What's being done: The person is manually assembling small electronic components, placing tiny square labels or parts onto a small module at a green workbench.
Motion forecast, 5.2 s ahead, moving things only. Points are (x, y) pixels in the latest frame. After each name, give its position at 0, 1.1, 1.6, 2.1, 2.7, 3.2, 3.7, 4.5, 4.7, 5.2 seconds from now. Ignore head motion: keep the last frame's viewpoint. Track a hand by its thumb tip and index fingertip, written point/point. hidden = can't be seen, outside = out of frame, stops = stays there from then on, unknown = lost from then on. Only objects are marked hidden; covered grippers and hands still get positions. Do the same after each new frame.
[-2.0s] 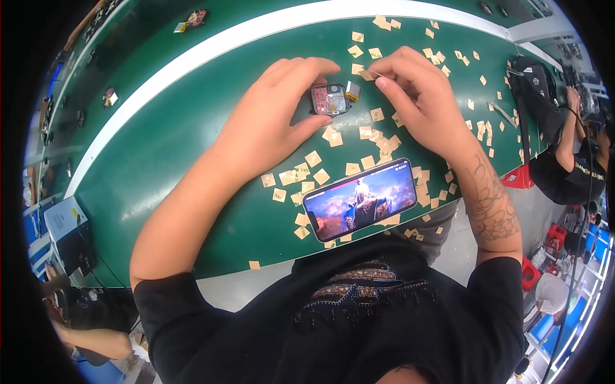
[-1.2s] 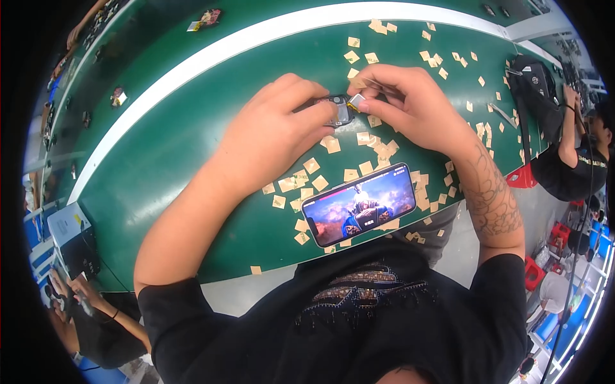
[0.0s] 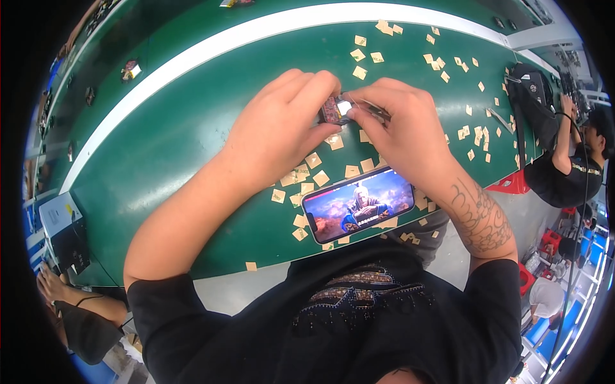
small black module with red circuit board and battery: (335, 110) (339, 113) (346, 116) (341, 78) (311, 19) outside stops
small black module with red circuit board and battery: outside outside outside outside outside (353, 89) (341, 94) (344, 103) (344, 100) (341, 99)
metal tweezers: (375, 110) (375, 107) (378, 100) (379, 73) hidden hidden (365, 94) (404, 82) (401, 83) (395, 85)
small tan square backing paper: hidden hidden hidden hidden hidden hidden (349, 96) (388, 81) hidden hidden
left hand: (329, 127)/(333, 95) (331, 129)/(331, 94) (332, 136)/(340, 104) (315, 85)/(318, 67) outside (344, 107)/(365, 77) (332, 115)/(353, 68) (329, 116)/(348, 98) (327, 115)/(343, 101) (329, 117)/(335, 91)
right hand: (355, 112)/(349, 101) (357, 117)/(357, 108) (358, 112)/(359, 100) (354, 84)/(358, 71) (409, 44)/(411, 48) (415, 53)/(406, 46) (384, 97)/(373, 88) (398, 80)/(393, 75) (404, 77)/(407, 77) (372, 88)/(366, 64)

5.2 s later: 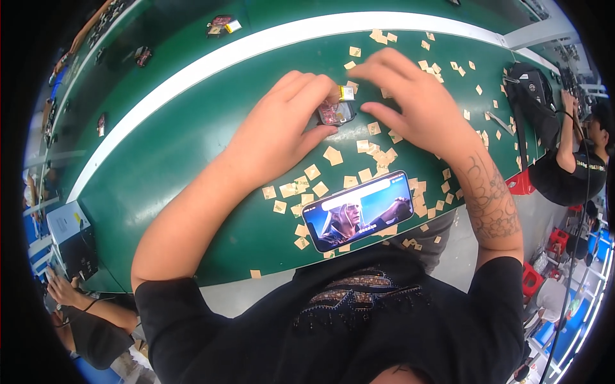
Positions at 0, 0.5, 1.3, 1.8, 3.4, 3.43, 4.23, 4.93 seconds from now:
small black module with red circuit board and battery: (336, 111) (336, 116) (336, 120) (343, 117) (339, 130) (341, 129) (340, 127) (337, 124)
metal tweezers: (390, 94) (383, 97) (382, 100) (385, 95) (387, 111) (388, 110) (386, 115) (382, 120)
left hand: (327, 129)/(331, 103) (327, 135)/(332, 105) (326, 136)/(334, 112) (326, 138)/(339, 120) (326, 150)/(338, 130) (327, 150)/(339, 130) (329, 143)/(340, 118) (328, 143)/(337, 109)
right hand: (368, 98)/(361, 74) (360, 115)/(357, 100) (360, 110)/(359, 100) (357, 106)/(353, 98) (366, 131)/(355, 116) (368, 130)/(357, 115) (356, 127)/(351, 112) (357, 128)/(348, 111)

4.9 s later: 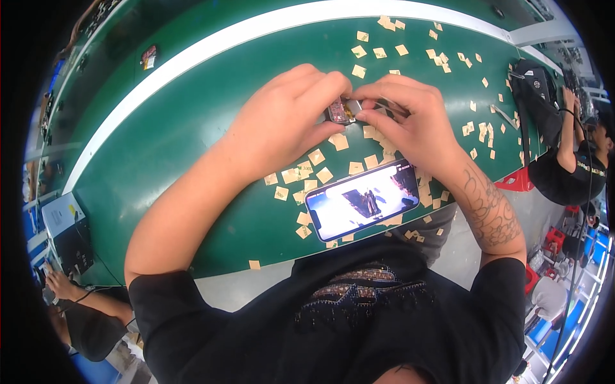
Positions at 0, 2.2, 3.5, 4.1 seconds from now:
small black module with red circuit board and battery: (343, 110) outside stops
small black module with red circuit board and battery: hidden outside (363, 87) (362, 93)
metal tweezers: (389, 107) (438, 38) (392, 78) (401, 91)
left hand: (333, 129)/(344, 94) (388, 2)/outside (352, 115)/(359, 77) (341, 125)/(353, 105)
right hand: (363, 115)/(355, 97) (442, 44)/(434, 31) (388, 94)/(390, 83) (381, 106)/(379, 93)

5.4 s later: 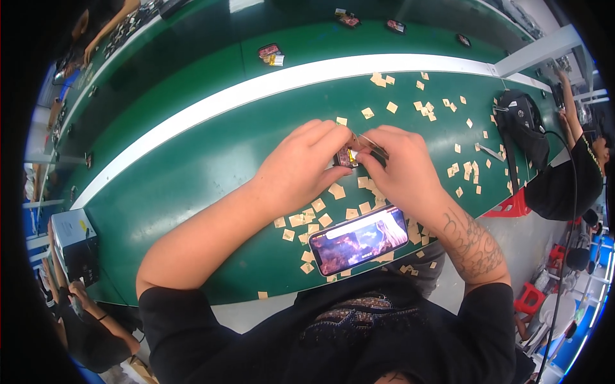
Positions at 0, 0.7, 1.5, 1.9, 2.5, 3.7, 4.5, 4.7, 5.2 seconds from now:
small black module with red circuit board and battery: (347, 156) (379, 150) (348, 29) (359, 28) (385, 29) stops
small black module with red circuit board and battery: (349, 19) (349, 19) (349, 19) (355, 68) (360, 143) (341, 152) (345, 155) stops
metal tweezers: (374, 147) (391, 131) hidden hidden (387, 132) (367, 154) (381, 147) (377, 148) (380, 143)
small tan square backing paper: hidden hidden hidden hidden hidden (349, 158) (360, 146) (356, 145) (363, 137)
left hand: (347, 175)/(348, 147) (355, 164)/(353, 138) (345, 30)/(339, 22) (373, 28)/(382, 11) (327, 182)/(339, 117) (337, 167)/(347, 133) (335, 173)/(348, 156) (336, 171)/(346, 154) (337, 173)/(348, 144)
right hand: (366, 155)/(361, 147) (361, 144)/(360, 134) (420, 97)/(417, 92) (411, 101)/(407, 99) (389, 133)/(378, 122) (371, 159)/(360, 147) (367, 152)/(359, 141) (362, 153)/(356, 141) (363, 156)/(364, 146)

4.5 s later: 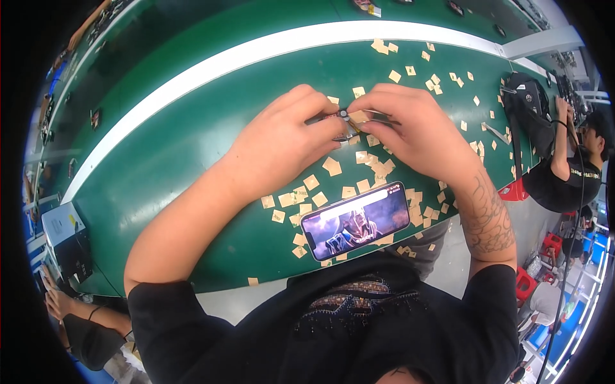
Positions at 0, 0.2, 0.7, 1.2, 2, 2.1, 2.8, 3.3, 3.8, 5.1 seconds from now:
small black module with red circuit board and battery: (341, 126) (340, 127) (340, 129) (342, 127) (362, 97) (374, 88) outside outside outside hidden
small black module with red circuit board and battery: (364, 4) (364, 4) (364, 4) (364, 4) (364, 4) (364, 4) (406, 6) (393, 102) (362, 123) (360, 130)
metal tweezers: (382, 118) (377, 119) (380, 115) (385, 103) (390, 88) (394, 88) (411, 90) (423, 93) (372, 125) (399, 113)
small tan square backing paper: (358, 117) (354, 115) (361, 107) (367, 87) (376, 66) (387, 64) hidden hidden hidden hidden
small tan square backing paper: hidden hidden hidden hidden hidden hidden hidden hidden (357, 127) (379, 100)
left hand: (330, 147)/(344, 128) (330, 144)/(342, 125) (332, 146)/(344, 114) (330, 142)/(337, 115) (346, 104)/(345, 91) (352, 86)/(351, 76) (403, 8)/outside (367, 116)/(386, 77) (346, 141)/(369, 92) (337, 144)/(352, 120)
right hand: (366, 124)/(357, 111) (360, 124)/(353, 111) (361, 128)/(362, 117) (360, 117)/(363, 109) (361, 102)/(365, 94) (372, 92)/(375, 82) (441, 78)/(438, 79) (432, 95)/(424, 87) (389, 128)/(383, 116) (369, 123)/(369, 109)

